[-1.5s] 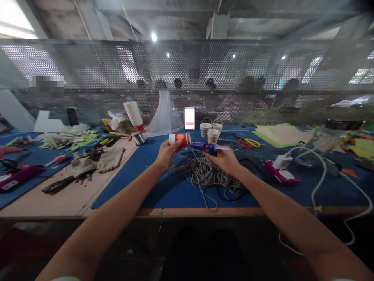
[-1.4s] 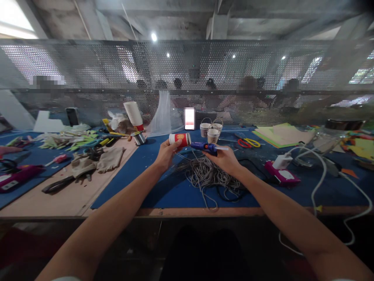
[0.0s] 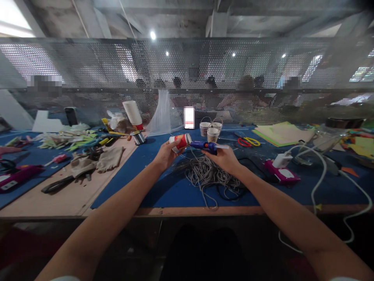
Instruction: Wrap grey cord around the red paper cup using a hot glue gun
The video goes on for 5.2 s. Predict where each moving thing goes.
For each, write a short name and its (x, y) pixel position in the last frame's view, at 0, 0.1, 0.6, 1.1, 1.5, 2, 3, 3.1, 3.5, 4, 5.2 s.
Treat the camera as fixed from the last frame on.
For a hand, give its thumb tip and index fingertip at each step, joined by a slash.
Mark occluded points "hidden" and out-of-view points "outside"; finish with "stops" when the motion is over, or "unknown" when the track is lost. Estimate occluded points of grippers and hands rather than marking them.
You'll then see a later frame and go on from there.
red and white paper cup: (180, 141) (180, 141) (181, 143) (180, 142) (182, 141) (184, 141) (185, 140) (185, 141) (188, 143) stops
blue hot glue gun: (207, 146) (207, 146) (209, 137) (215, 136) (223, 144) (225, 144) (231, 144) stops
left hand: (182, 139)/(181, 139) (181, 139)/(181, 138) (181, 140)/(183, 139) (182, 142)/(182, 140) (184, 144)/(182, 141) (185, 143)/(183, 141) (189, 144)/(188, 141) (190, 144)/(189, 142) (192, 147)/(191, 144) stops
right hand: (204, 152)/(207, 150) (204, 151)/(206, 150) (207, 144)/(209, 146) (216, 138)/(218, 143) (224, 144)/(229, 151) (227, 141)/(229, 141) (197, 146)/(196, 146) (197, 146)/(196, 146) (200, 143)/(199, 142) stops

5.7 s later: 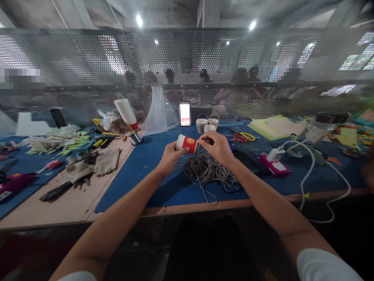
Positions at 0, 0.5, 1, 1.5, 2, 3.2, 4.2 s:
left hand: (190, 149)/(190, 145) (191, 150)/(189, 147) (192, 151)/(190, 146) (192, 150)/(191, 146) (192, 151)/(191, 146) (188, 147)/(190, 143) (184, 141)/(182, 140)

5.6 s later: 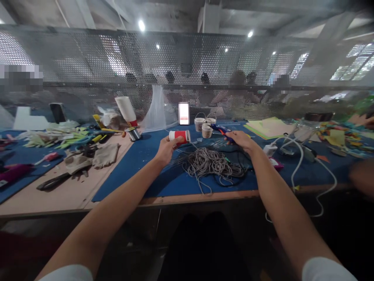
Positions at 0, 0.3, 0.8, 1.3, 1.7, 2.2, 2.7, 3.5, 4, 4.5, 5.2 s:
blue hot glue gun: (222, 131) (212, 124) (213, 126) (209, 130) (206, 135) (205, 138) (204, 139) stops
right hand: (224, 133)/(227, 138) (215, 132)/(216, 131) (210, 133)/(212, 134) (207, 138)/(204, 138) (202, 141)/(203, 144) (201, 144)/(203, 143) (201, 145)/(203, 141) (201, 144)/(205, 141) (201, 144)/(204, 141) (201, 145)/(205, 143) (201, 146)/(204, 144)

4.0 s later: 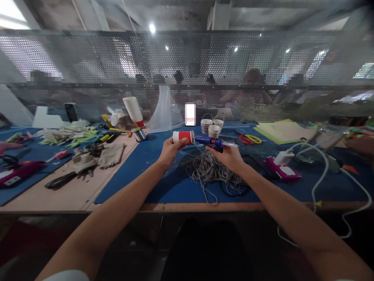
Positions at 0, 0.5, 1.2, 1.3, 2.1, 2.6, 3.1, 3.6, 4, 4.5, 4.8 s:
blue hot glue gun: (211, 143) (211, 143) (210, 144) (210, 144) (210, 145) (213, 138) (220, 133) (226, 142) (224, 143) (230, 150) (230, 150)
right hand: (208, 148)/(211, 144) (207, 149)/(211, 147) (207, 150)/(210, 147) (207, 150)/(210, 147) (207, 150)/(210, 148) (209, 145)/(212, 143) (219, 137)/(222, 144) (228, 141)/(232, 149) (228, 139)/(231, 139) (197, 148)/(197, 148) (200, 144)/(199, 145)

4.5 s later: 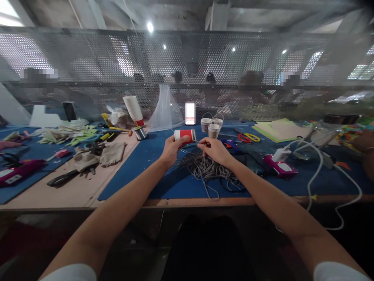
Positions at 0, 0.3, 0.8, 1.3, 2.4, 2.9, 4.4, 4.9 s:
red and white paper cup: (185, 136) (187, 137) (189, 139) (191, 140) (192, 141) (192, 141) (189, 140) (186, 137)
left hand: (189, 136)/(187, 135) (191, 138)/(190, 137) (193, 140)/(193, 138) (195, 141)/(195, 140) (196, 142)/(195, 141) (196, 143)/(195, 142) (191, 138)/(191, 139) (189, 136)/(189, 137)
right hand: (198, 145)/(198, 146) (202, 141)/(200, 142) (202, 140)/(200, 140) (203, 139)/(201, 139) (204, 137)/(203, 138) (204, 137)/(204, 138) (205, 138)/(202, 138) (226, 136)/(229, 138)

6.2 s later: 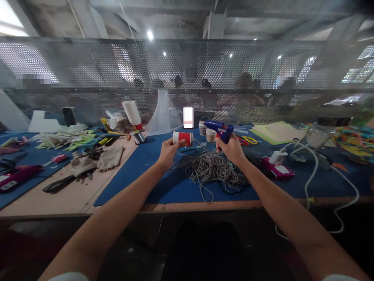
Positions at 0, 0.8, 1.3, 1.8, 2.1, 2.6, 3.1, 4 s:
blue hot glue gun: (220, 129) (211, 139) stops
right hand: (215, 137)/(217, 137) (207, 146)/(209, 146) (207, 146)/(210, 148) stops

